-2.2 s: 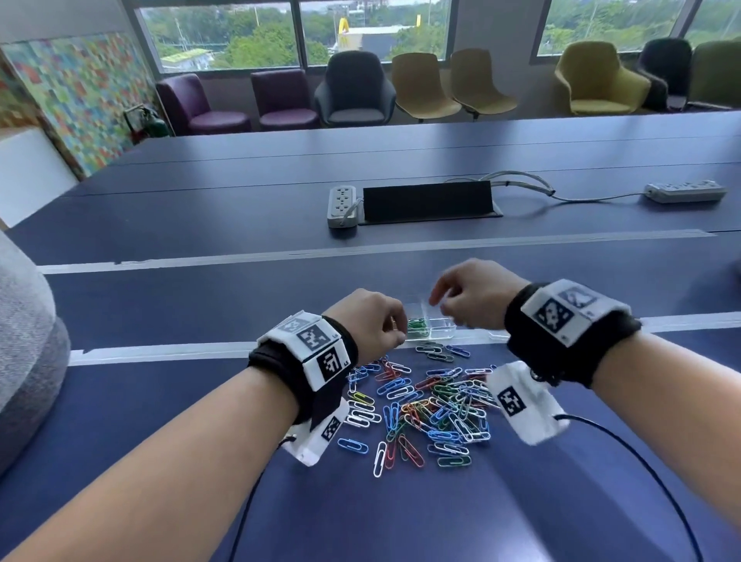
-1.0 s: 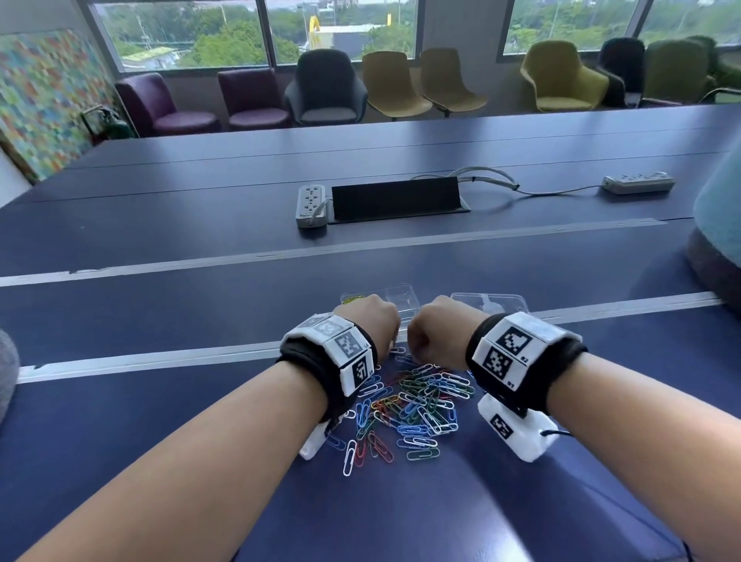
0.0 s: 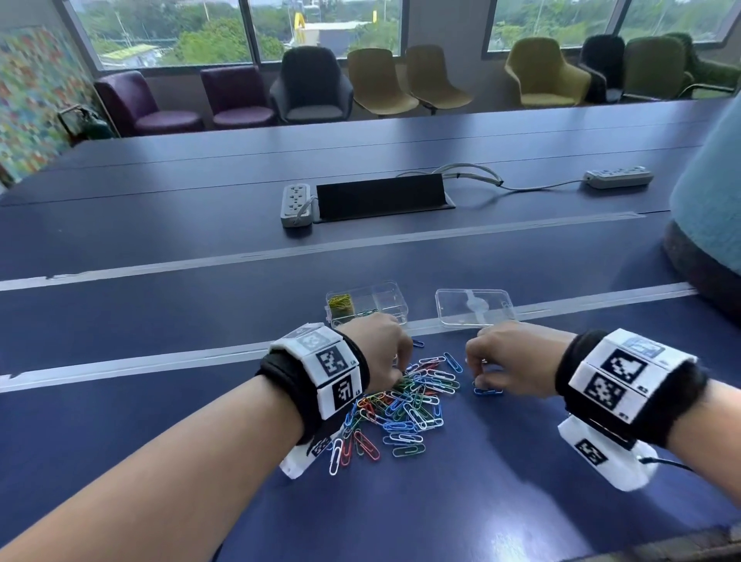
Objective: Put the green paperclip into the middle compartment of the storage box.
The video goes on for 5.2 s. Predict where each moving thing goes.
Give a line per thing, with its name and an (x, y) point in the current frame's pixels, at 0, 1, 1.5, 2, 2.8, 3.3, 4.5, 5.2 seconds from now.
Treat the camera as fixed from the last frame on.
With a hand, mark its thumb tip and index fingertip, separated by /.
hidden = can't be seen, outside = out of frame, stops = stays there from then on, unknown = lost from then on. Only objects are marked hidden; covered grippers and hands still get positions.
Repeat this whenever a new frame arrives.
left hand: (405, 368)/(409, 366) (379, 328)/(383, 350) (349, 296)/(360, 295) (370, 318)/(386, 280) (326, 319)/(344, 320) (331, 320)/(344, 323) (319, 388)/(325, 388) (311, 354)/(300, 368)
right hand: (472, 377)/(474, 375) (444, 376)/(451, 380) (405, 319)/(416, 320) (378, 299)/(388, 298) (363, 309)/(353, 307) (361, 291)/(356, 300) (350, 344)/(350, 351) (347, 335)/(349, 344)

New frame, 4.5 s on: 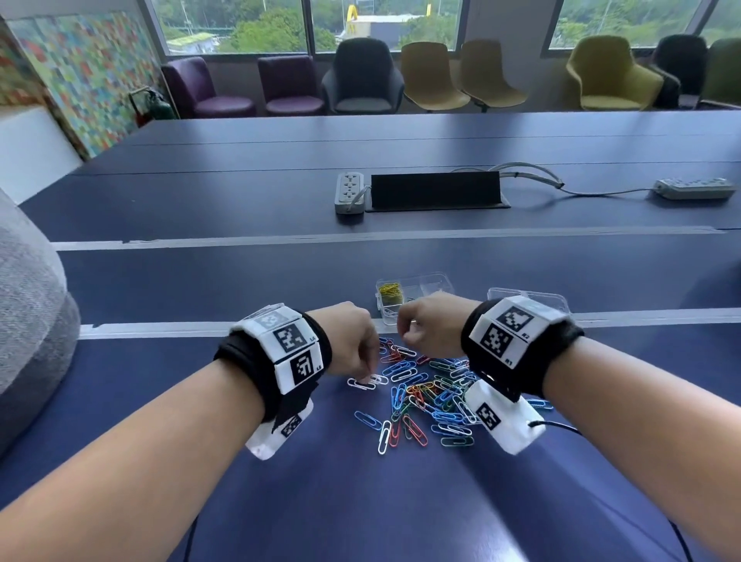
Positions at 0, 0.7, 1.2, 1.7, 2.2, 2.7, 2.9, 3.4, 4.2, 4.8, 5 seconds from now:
white paperclip: (361, 384) (361, 384) (361, 384) (361, 384) (361, 384) (361, 384) (361, 384) (351, 390) hidden hidden (378, 301)
left hand: (370, 370)/(375, 371) (366, 336)/(356, 347) (358, 362)/(377, 352) (347, 349)/(360, 341) (347, 365)/(345, 358) (339, 346)/(328, 346) (327, 345)/(332, 338) (347, 302)/(337, 302) (389, 303)/(410, 288) (382, 309)/(392, 263) (373, 305)/(384, 269)
right hand: (403, 331)/(400, 338) (401, 321)/(403, 331) (363, 375)/(365, 367) (370, 378)/(379, 366) (364, 368)/(355, 377) (357, 364)/(364, 356) (370, 365)/(350, 351) (358, 378)/(373, 383) (409, 291)/(418, 297) (391, 295)/(383, 284) (390, 285)/(374, 281)

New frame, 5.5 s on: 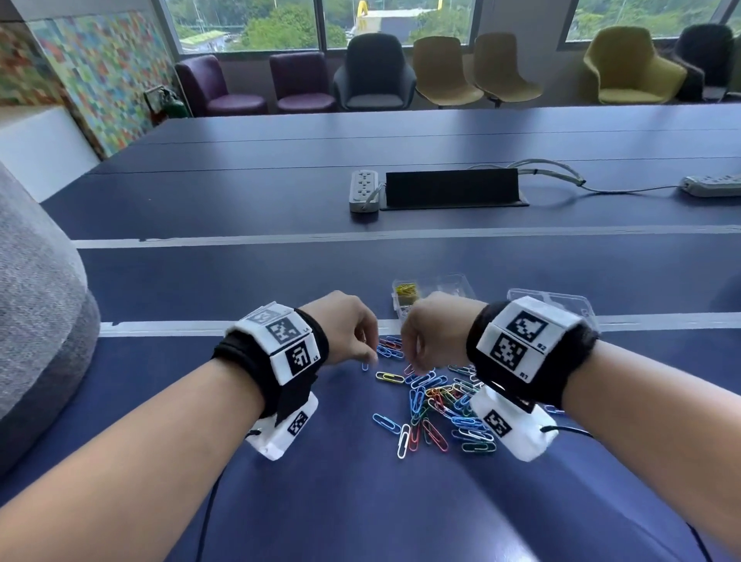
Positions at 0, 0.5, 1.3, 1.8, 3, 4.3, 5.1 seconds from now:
white paperclip: (403, 440) (403, 440) (397, 414) hidden hidden hidden hidden
left hand: (376, 356)/(373, 352) (425, 440)/(403, 411) (399, 406)/(393, 405) (408, 354)/(415, 364) (428, 369)/(421, 369) (479, 362)/(481, 369) (446, 299)/(433, 322)
right hand: (418, 362)/(408, 366) (433, 414)/(433, 403) (426, 396)/(427, 396) (455, 358)/(428, 364) (464, 353)/(456, 360) (527, 341)/(510, 341) (492, 336)/(496, 343)

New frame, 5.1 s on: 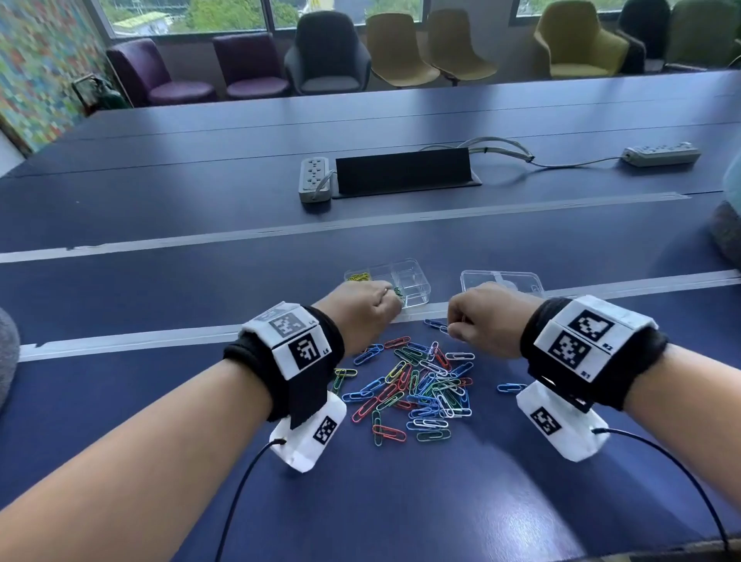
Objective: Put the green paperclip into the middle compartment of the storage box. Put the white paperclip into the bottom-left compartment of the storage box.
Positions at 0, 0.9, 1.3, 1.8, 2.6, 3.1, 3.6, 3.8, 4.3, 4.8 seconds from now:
left hand: (394, 289)/(382, 314) (367, 295)/(381, 269) (354, 292)/(372, 257) (364, 300)/(365, 253) (369, 291)/(371, 295) (350, 290)/(362, 273) (360, 321)/(357, 322) (385, 344)/(379, 344) (443, 362)/(450, 360) (425, 322)/(442, 319)
right hand: (445, 322)/(450, 328) (401, 286)/(398, 296) (379, 270)/(379, 277) (370, 265)/(355, 269) (397, 284)/(383, 292) (388, 273)/(375, 286) (400, 301)/(397, 306) (414, 334)/(412, 327) (476, 307)/(472, 323) (494, 347)/(496, 333)

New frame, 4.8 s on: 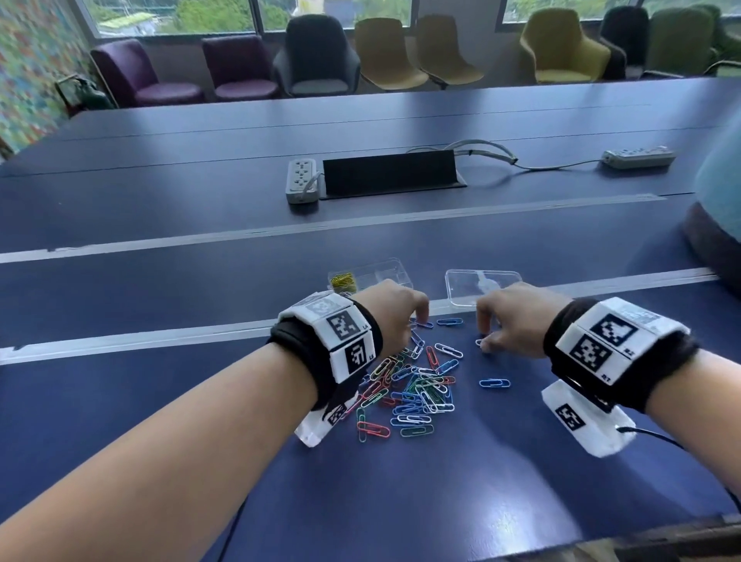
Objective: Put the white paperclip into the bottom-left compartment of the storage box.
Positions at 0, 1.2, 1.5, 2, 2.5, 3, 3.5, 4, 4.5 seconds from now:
left hand: (409, 320)/(426, 316) (400, 327)/(406, 325) (405, 335)/(396, 329) (396, 333)/(392, 330) (350, 274)/(358, 271) (337, 287)/(367, 263) (321, 290)/(338, 265) (324, 278)/(331, 252) (332, 295)/(343, 285)
right hand: (476, 344)/(478, 330) (442, 337)/(441, 330) (413, 363)/(422, 356) (419, 317)/(436, 332) (399, 289)/(389, 296) (376, 278)/(362, 280) (337, 274)/(334, 276) (352, 266)/(323, 262) (369, 277)/(349, 286)

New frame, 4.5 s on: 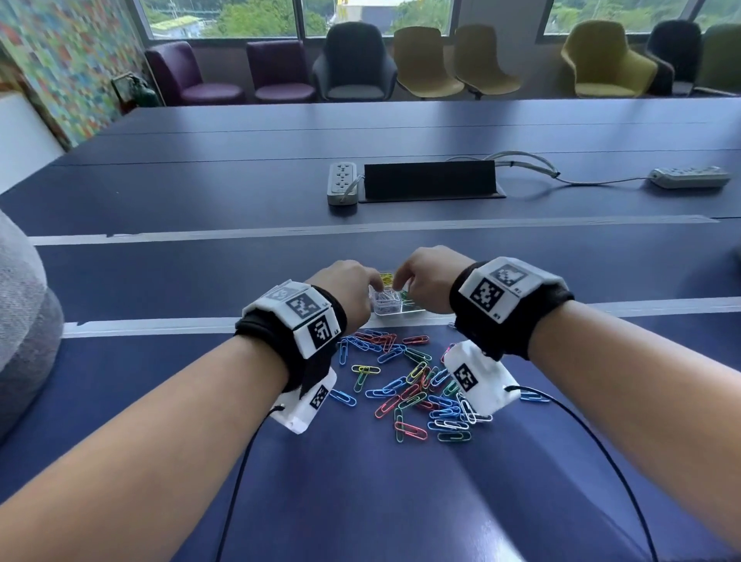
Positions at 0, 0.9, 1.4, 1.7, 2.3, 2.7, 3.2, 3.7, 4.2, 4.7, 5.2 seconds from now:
white paperclip: hidden hidden (466, 397) (466, 397) (466, 397) (481, 367) (487, 350) (424, 297) (383, 283) hidden hidden
left hand: (373, 295)/(384, 287) (450, 403)/(452, 408) (420, 386)/(429, 378) (441, 403)/(434, 392) (430, 359)/(446, 359) (442, 364)/(458, 379) (467, 394)/(461, 390) (384, 302)/(382, 299) (371, 278)/(378, 280) (385, 281)/(415, 272) (391, 295)/(404, 276)
right hand: (412, 281)/(390, 289) (492, 386)/(470, 387) (488, 347)/(458, 355) (464, 379)/(464, 368) (474, 383)/(469, 383) (480, 366)/(467, 367) (487, 349)/(476, 352) (429, 298)/(417, 296) (394, 275)/(381, 281) (430, 269)/(407, 265) (427, 278)/(404, 272)

